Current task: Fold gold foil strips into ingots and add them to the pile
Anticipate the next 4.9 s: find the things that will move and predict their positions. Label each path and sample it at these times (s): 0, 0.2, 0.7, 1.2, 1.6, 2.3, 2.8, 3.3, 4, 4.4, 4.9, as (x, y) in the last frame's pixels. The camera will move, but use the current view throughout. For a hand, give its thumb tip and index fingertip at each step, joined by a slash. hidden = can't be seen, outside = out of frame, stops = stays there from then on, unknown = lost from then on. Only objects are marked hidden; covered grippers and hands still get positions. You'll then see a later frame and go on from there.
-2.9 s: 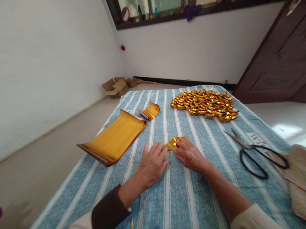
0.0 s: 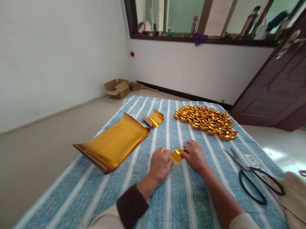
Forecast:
small folded gold foil piece: (177, 156) (177, 157) (179, 157) (178, 163) stops
left hand: (170, 160)/(170, 157) (170, 161)/(171, 157) (172, 156)/(173, 160) (174, 167)/(174, 167) (175, 164)/(173, 166) (174, 163)/(173, 165) (175, 162)/(177, 164) (174, 162)/(176, 165) (175, 162)/(178, 164) stops
right hand: (182, 150)/(182, 148) (183, 153)/(182, 153) (186, 157)/(186, 159) (185, 164)/(185, 168) (184, 161)/(183, 164) (183, 161)/(183, 164) (183, 162)/(183, 165) (183, 162)/(183, 164) (181, 161)/(182, 166) (181, 163)/(180, 166) (181, 163)/(179, 166)

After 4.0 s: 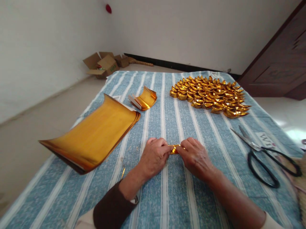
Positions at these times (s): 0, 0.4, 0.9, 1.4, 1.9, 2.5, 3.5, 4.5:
left hand: (171, 149)/(174, 151) (170, 151)/(174, 152) (170, 152)/(175, 151) (173, 152)/(174, 150) (171, 152)/(173, 151) (168, 152)/(174, 149) (168, 156)/(174, 150) unknown
right hand: (178, 149)/(179, 153) (178, 150)/(176, 153) (177, 151)/(176, 153) (177, 153)/(175, 154) (178, 160)/(172, 154) (180, 159)/(177, 157) (181, 158)/(177, 158) (184, 159)/(180, 158)

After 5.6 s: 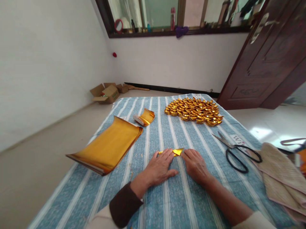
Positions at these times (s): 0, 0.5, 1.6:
left hand: (178, 172)/(176, 155) (169, 159)/(173, 159) (168, 151)/(173, 150)

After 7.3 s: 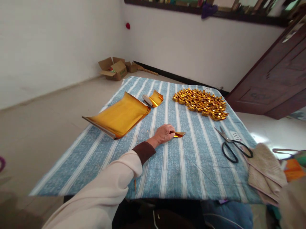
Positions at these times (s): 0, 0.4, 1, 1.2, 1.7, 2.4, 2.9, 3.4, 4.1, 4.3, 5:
small folded gold foil piece: (178, 135) (179, 134) (179, 131) (181, 130) (173, 137) (174, 138) (173, 138) (173, 135) stops
left hand: (174, 134)/(175, 136) (174, 135)/(174, 135) (176, 133)/(175, 134) (176, 130)/(177, 132) (171, 134)/(176, 134) (173, 139)/(174, 141) stops

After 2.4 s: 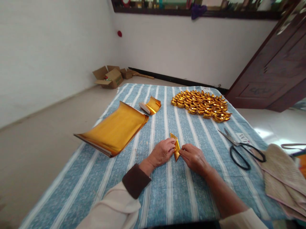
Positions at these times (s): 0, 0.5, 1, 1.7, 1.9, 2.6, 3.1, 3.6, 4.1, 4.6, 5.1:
right hand: (181, 153)/(180, 157) (181, 153)/(179, 156) (181, 150)/(180, 155) (179, 147)/(182, 153) (179, 147)/(182, 153) (179, 151)/(177, 153) (178, 148)/(180, 154) (177, 147)/(180, 152) (177, 147)/(180, 152) stops

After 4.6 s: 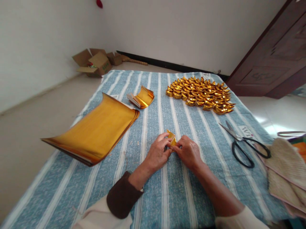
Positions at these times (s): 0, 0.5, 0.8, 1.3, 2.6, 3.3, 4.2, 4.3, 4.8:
right hand: (171, 145)/(176, 150) (171, 145)/(176, 149) (172, 145)/(175, 149) (172, 145)/(175, 149) (173, 153)/(167, 152) (174, 151)/(168, 151) (174, 148)/(176, 150) stops

